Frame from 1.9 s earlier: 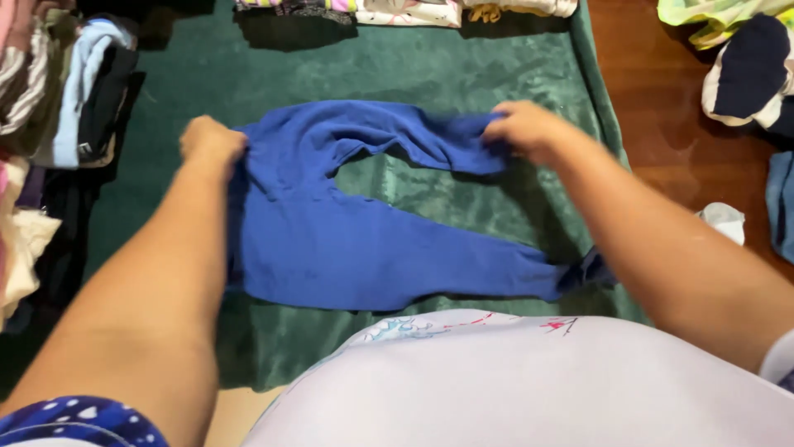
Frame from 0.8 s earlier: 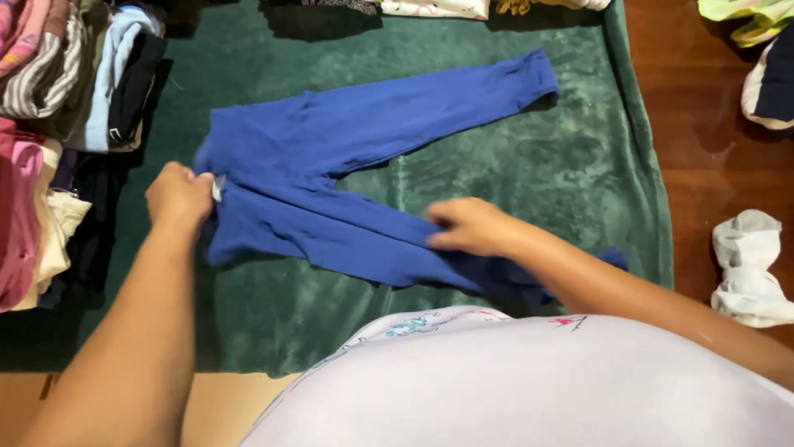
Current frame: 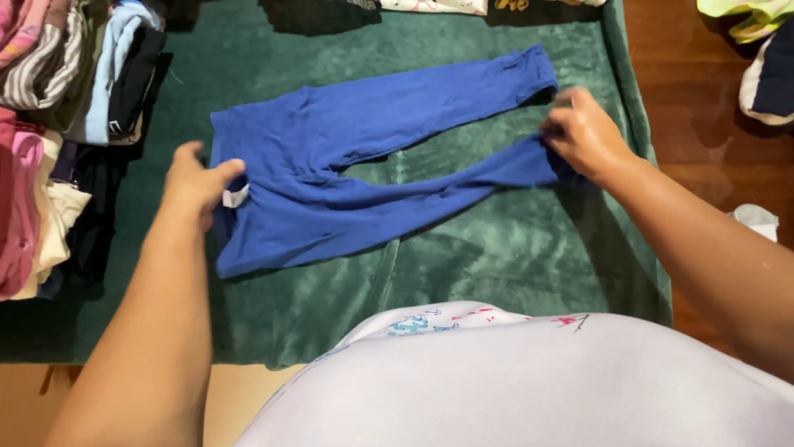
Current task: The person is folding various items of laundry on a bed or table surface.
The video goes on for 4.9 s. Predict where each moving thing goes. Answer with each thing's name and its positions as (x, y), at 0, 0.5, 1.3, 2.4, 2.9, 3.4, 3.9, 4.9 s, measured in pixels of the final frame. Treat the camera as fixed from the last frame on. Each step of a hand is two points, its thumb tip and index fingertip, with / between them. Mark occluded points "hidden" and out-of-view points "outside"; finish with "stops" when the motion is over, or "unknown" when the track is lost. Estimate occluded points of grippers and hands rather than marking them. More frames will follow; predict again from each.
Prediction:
blue leggings: (354, 186) (355, 183) (384, 154) (395, 180) (388, 165) (399, 158) (390, 145) (405, 167)
left hand: (241, 170)/(202, 147) (282, 167)/(291, 155) (300, 164)/(295, 152) (252, 183)/(232, 172) (219, 158)/(207, 152) (241, 172)/(237, 212) (185, 131)/(166, 132) (199, 124)/(201, 113)
right hand: (549, 142)/(546, 131) (532, 117)/(532, 105) (562, 91)/(562, 79) (571, 134)/(570, 133) (598, 111)/(602, 108) (582, 127)/(576, 123) (598, 94)/(597, 106) (606, 108)/(602, 115)

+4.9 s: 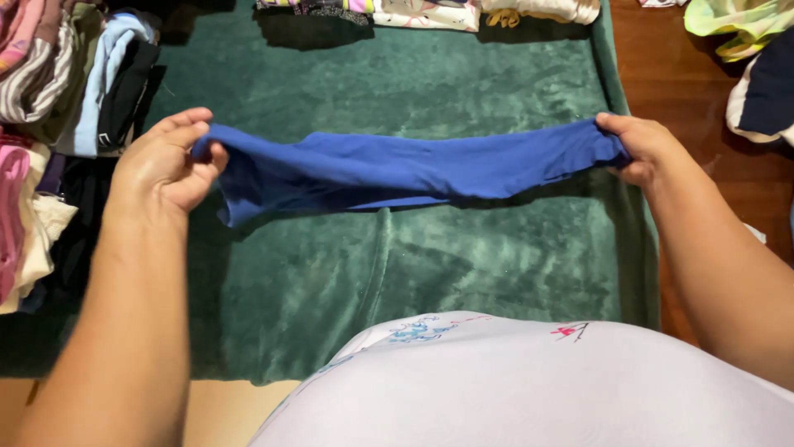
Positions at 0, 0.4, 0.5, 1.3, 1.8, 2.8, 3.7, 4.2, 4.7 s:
blue leggings: (403, 170) (389, 128) (403, 129) (421, 141) (425, 167) (392, 162) (428, 151) (413, 157) (377, 166)
left hand: (201, 125)/(202, 114) (178, 72)/(168, 41) (204, 116)/(201, 94) (264, 138)/(232, 137) (343, 134)/(339, 120) (271, 115)/(248, 110) (470, 199)/(473, 190) (505, 214)/(508, 207) (501, 167)/(498, 154)
right hand: (602, 114)/(599, 122) (612, 119)/(605, 126) (610, 127)/(606, 136) (604, 141)/(626, 127) (560, 151)/(567, 118) (373, 98)/(381, 93) (595, 153)/(619, 148) (590, 168)/(619, 156) (521, 167)/(501, 152)

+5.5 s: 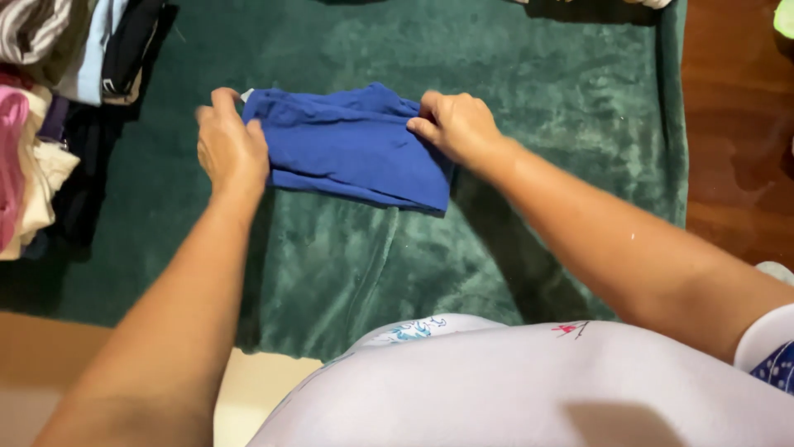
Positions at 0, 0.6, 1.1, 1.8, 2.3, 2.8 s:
blue leggings: (351, 147) (352, 144) (350, 140) (426, 193) (418, 200) (405, 192)
left hand: (255, 120)/(236, 92) (265, 122)/(233, 90) (435, 188)/(434, 132) (387, 162)/(382, 156) (404, 150)/(395, 103) (371, 183)/(338, 158)
right hand: (409, 128)/(421, 113) (424, 172)/(445, 125) (449, 138)/(450, 137) (473, 162)/(461, 173) (430, 159)/(433, 117) (431, 173)/(448, 147)

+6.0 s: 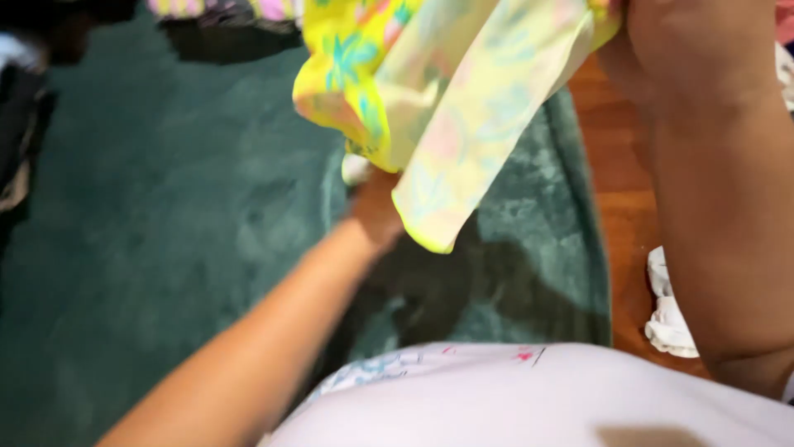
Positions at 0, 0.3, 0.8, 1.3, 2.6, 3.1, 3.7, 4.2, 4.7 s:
neon yellow floral swimsuit: (440, 93) (396, 155) (385, 162) (372, 172) (402, 161) (394, 150) (106, 105) (318, 175) (315, 183)
left hand: (449, 172)/(448, 142) (266, 193)/(277, 195) (249, 172)/(248, 170) (262, 206)/(257, 198) (365, 247)/(371, 228) (337, 164)/(330, 128) outside (429, 244)/(416, 215) (305, 294)/(276, 265)
right hand: (736, 1)/(690, 25) (534, 76)/(512, 99) (469, 100)/(464, 38) (382, 198)/(391, 156) (363, 236)/(356, 197) (411, 196)/(412, 179) unknown

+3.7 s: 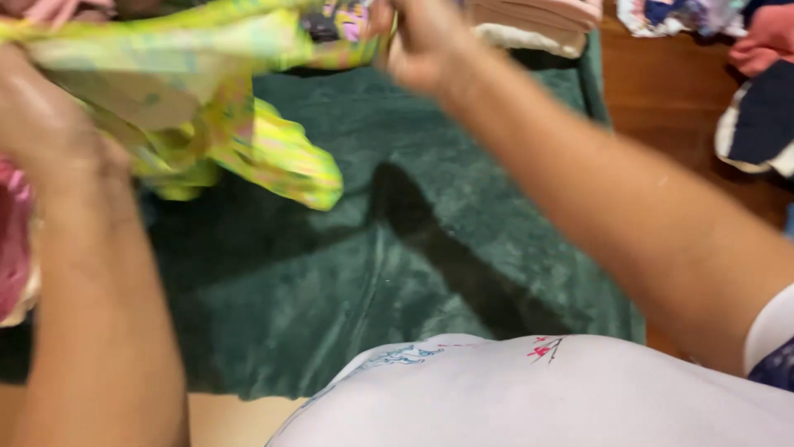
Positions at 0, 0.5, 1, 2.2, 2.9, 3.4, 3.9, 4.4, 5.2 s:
neon yellow floral swimsuit: (198, 93) (358, 172) (360, 177) (371, 189) (373, 192) (374, 175) (380, 178) (372, 190) (381, 203)
left hand: (42, 47)/(47, 27) (464, 231)/(452, 207) (345, 274)/(321, 245) (289, 243)/(282, 243) (340, 271)/(335, 257) (317, 214)/(319, 206) (312, 128)/(314, 111) (299, 174)/(289, 149) (355, 217)/(336, 184)

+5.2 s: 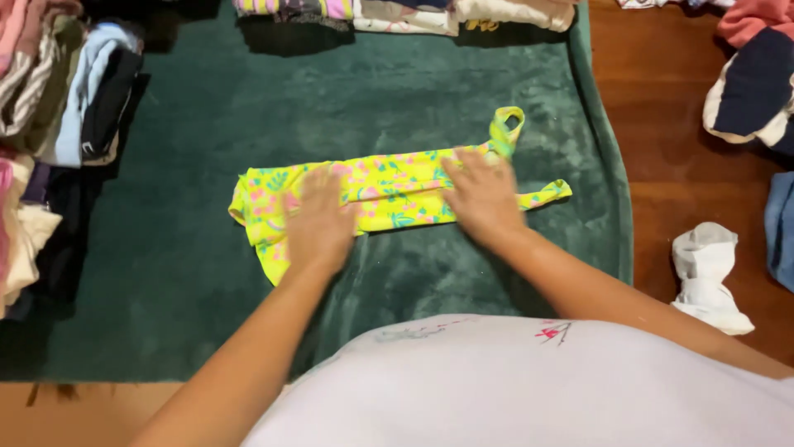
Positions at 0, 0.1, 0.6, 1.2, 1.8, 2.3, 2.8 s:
neon yellow floral swimsuit: (382, 192) (390, 189) (373, 191) (343, 201) (346, 198) (369, 193) (369, 212)
left hand: (357, 207)/(338, 174) (333, 204)/(309, 174) (441, 210)/(425, 165) (414, 164)/(406, 138) (433, 208)/(406, 142) (382, 190)/(379, 179) (350, 227)/(310, 228)
right hand: (447, 195)/(447, 161) (482, 187)/(488, 156) (517, 214)/(498, 147) (442, 140)/(430, 141) (423, 160)/(424, 151) (385, 161)/(382, 148) (368, 196)/(348, 170)

